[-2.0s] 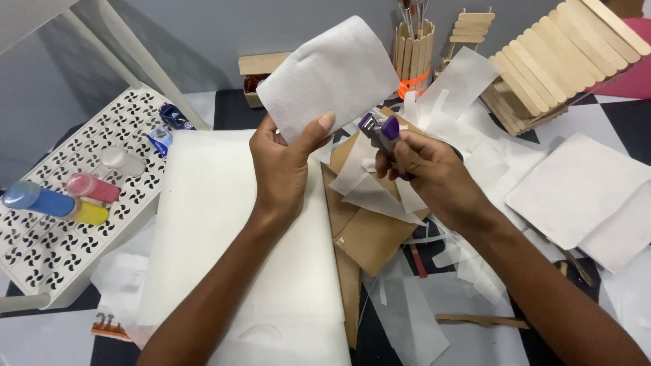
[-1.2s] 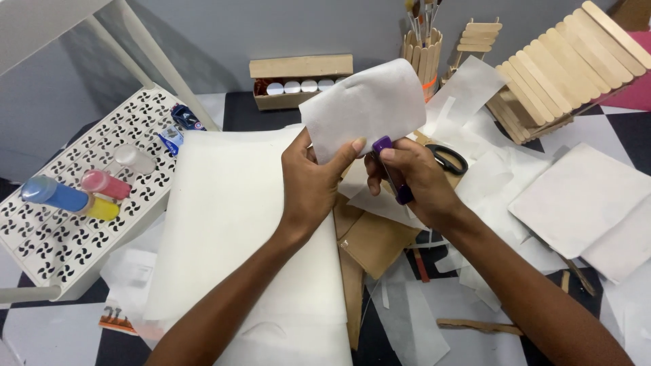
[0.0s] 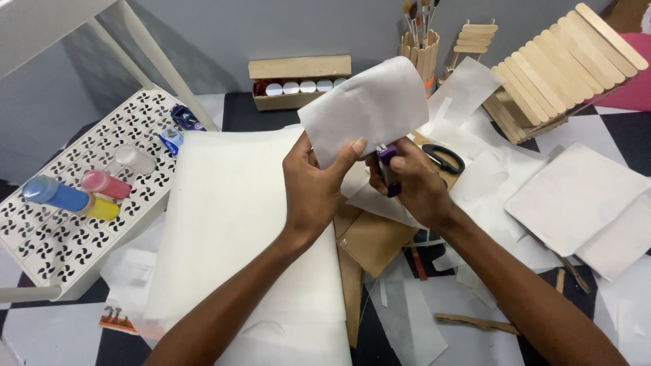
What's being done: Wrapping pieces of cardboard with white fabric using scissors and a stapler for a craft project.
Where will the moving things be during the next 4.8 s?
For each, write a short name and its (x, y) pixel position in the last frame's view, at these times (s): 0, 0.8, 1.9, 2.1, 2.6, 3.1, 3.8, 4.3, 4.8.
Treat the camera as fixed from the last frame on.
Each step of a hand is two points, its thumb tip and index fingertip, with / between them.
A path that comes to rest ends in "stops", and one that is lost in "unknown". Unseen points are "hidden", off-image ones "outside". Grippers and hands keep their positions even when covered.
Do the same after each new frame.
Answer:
white fabric-wrapped cardboard piece: (363, 109) (352, 103) (368, 117) (372, 121) (359, 102) (358, 105) (327, 104) (331, 108) (304, 94)
left hand: (364, 140)/(346, 134) (354, 132)/(334, 124) (367, 146)/(353, 147) (372, 149)/(357, 153) (359, 134)/(345, 132) (356, 133)/(342, 125) (360, 138)/(359, 134) (370, 138)/(368, 126) (346, 120)/(342, 112)
right hand: (394, 167)/(367, 136) (372, 168)/(372, 146) (379, 151)/(378, 163) (378, 150)/(387, 170) (389, 157)/(372, 147) (401, 133)/(388, 126) (382, 132)/(378, 111) (385, 135)/(394, 122) (378, 199)/(378, 161)

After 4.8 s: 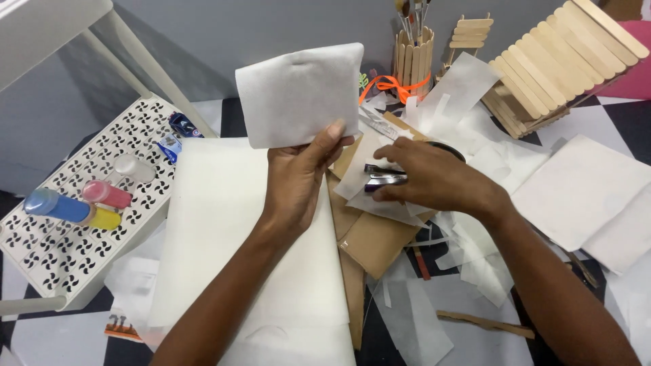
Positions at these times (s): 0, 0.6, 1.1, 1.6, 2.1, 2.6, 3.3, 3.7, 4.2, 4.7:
white fabric-wrapped cardboard piece: (300, 97) (306, 99) (320, 106) (331, 107) (322, 97) (323, 87) (340, 90) (346, 104) (334, 91) (338, 94)
purple stapler: (387, 178) (388, 159) (390, 165) (390, 166) (378, 166) (385, 190) stops
left hand: (343, 121)/(338, 113) (346, 127)/(342, 123) (367, 134)/(354, 129) (366, 130)/(357, 137) (353, 122)/(363, 123) (330, 115)/(340, 119) (362, 133)/(359, 130) (362, 147)/(370, 149) (357, 141)/(361, 135) (364, 142)/(365, 142)
right hand: (379, 199)/(378, 160) (385, 149)/(360, 141) (379, 143)/(361, 151) (379, 143)/(369, 157) (373, 162)/(358, 148) (379, 134)/(386, 106) (393, 127)/(394, 117) (397, 130)/(395, 129) (392, 124)/(394, 121) (388, 131)/(378, 128)

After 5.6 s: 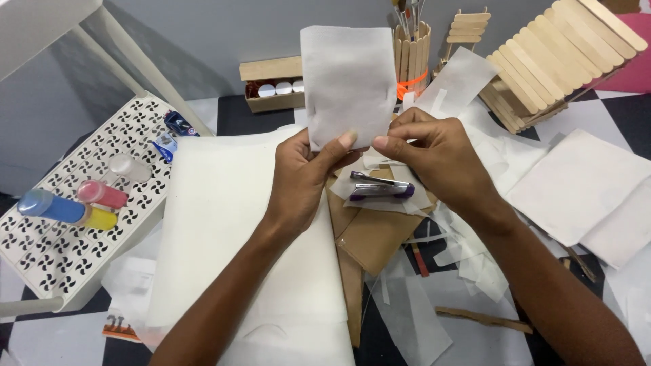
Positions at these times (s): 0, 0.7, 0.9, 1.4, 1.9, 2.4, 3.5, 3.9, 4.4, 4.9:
white fabric-wrapped cardboard piece: (349, 86) (324, 79) (329, 82) (342, 88) (348, 90) (334, 81) (338, 104) (337, 104) (333, 108) (331, 106)
purple stapler: (381, 187) (385, 156) (389, 156) (394, 162) (393, 165) (363, 171) (375, 189) stops
left hand: (359, 132)/(360, 125) (332, 120)/(334, 117) (341, 121)/(342, 122) (354, 134)/(356, 139) (354, 134)/(356, 140) (332, 125)/(325, 124) (341, 136)/(337, 121) (342, 135)/(333, 118) (346, 135)/(334, 122) (345, 140)/(333, 120)
right hand: (374, 142)/(372, 148) (383, 147)/(360, 148) (387, 135)/(361, 146) (378, 136)/(366, 149) (376, 141)/(374, 156) (357, 181)/(357, 169) (371, 131)/(366, 134) (367, 134)/(363, 138) (365, 136)/(360, 142) (369, 136)/(365, 139)

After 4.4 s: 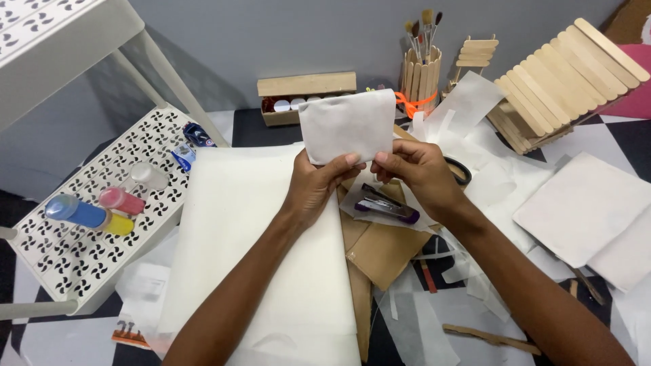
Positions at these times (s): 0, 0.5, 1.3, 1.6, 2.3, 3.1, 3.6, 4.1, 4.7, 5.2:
white fabric-wrapped cardboard piece: (348, 127) (346, 125) (346, 130) (347, 128) (334, 124) (340, 112) (363, 116) (367, 125) (370, 130) (379, 115)
purple stapler: (387, 205) (387, 205) (387, 205) (387, 205) (366, 187) (405, 177) (407, 181) (410, 192) (472, 125) (486, 126)
left hand: (361, 153)/(348, 139) (359, 157)/(347, 138) (363, 158)/(347, 139) (365, 153)/(354, 139) (352, 150)/(342, 139) (359, 158)/(344, 152) (389, 152)/(375, 151) (388, 153)/(372, 143) (376, 163)/(365, 144) (384, 159)/(372, 144)
right hand: (378, 154)/(372, 159) (381, 154)/(377, 156) (382, 155)/(373, 154) (376, 154)/(373, 156) (368, 200)/(374, 191) (392, 158)/(380, 172) (396, 163)/(390, 175) (402, 171)/(388, 184) (418, 127)/(437, 119) (433, 115)/(450, 116)

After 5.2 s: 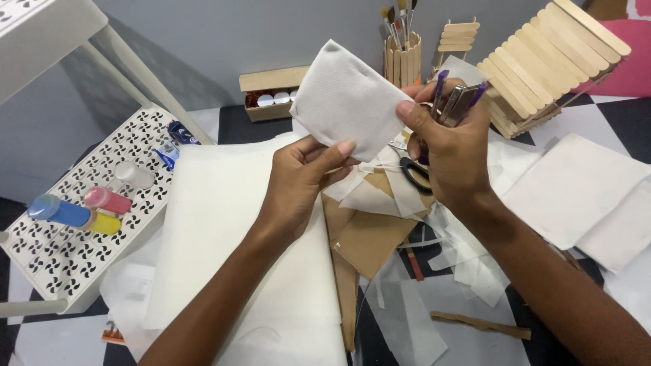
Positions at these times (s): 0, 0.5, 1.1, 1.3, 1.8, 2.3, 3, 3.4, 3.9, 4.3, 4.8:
white fabric-wrapped cardboard piece: (349, 101) (340, 95) (357, 110) (348, 95) (348, 95) (366, 112) (355, 105) (359, 110) (365, 111) (374, 108) (339, 106)
purple stapler: (454, 106) (414, 130) (426, 134) (424, 137) (419, 136) (427, 134) (393, 178) (389, 185) (396, 182) (397, 183) (443, 129)
left hand: (354, 144)/(348, 132) (341, 134)/(347, 130) (354, 155)/(360, 151) (347, 143)/(348, 135) (347, 141)/(350, 127) (360, 153)/(370, 150) (356, 150)/(353, 140) (361, 156)/(361, 148) (372, 155)/(372, 153) (376, 156)/(377, 151) (328, 149)/(334, 139)
right hand: (401, 98)/(420, 99) (363, 140)/(382, 124) (363, 159)/(371, 133) (374, 154)/(391, 138) (370, 152)/(390, 137) (358, 155)/(380, 127) (387, 158)/(374, 167) (382, 151)/(367, 179) (390, 145)/(384, 181) (390, 150)/(389, 189) (396, 137)/(414, 117)

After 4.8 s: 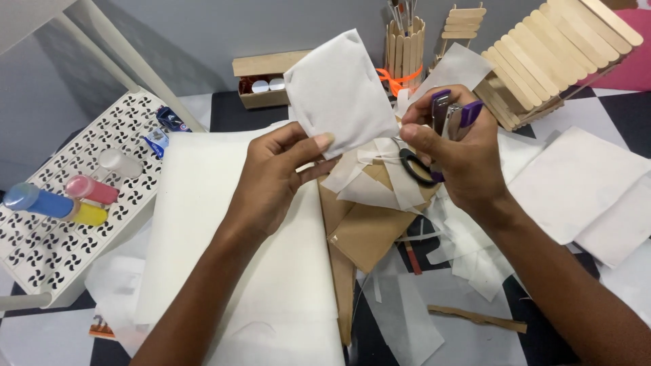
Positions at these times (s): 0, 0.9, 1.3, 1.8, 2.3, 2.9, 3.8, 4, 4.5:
white fabric-wrapped cardboard piece: (341, 94) (342, 116) (346, 115) (333, 110) (341, 112) (325, 103) (342, 114) (346, 114) (354, 120)
purple stapler: (451, 120) (440, 144) (449, 159) (443, 139) (439, 136) (408, 168) (415, 175) stops
left hand: (329, 139)/(335, 129) (360, 147)/(363, 152) (372, 150)/(370, 152) (369, 145)/(361, 148) (369, 149)/(361, 149) (354, 140)/(348, 135) (366, 151)/(359, 154) (367, 159)/(360, 160) (375, 158)/(370, 168)
right hand: (401, 128)/(419, 106) (394, 143)/(419, 121) (405, 146)/(435, 130) (395, 138)/(410, 125) (394, 145)/(410, 127) (409, 139)/(376, 156) (398, 156)/(373, 155) (397, 154)/(372, 152) (394, 156)/(381, 167)

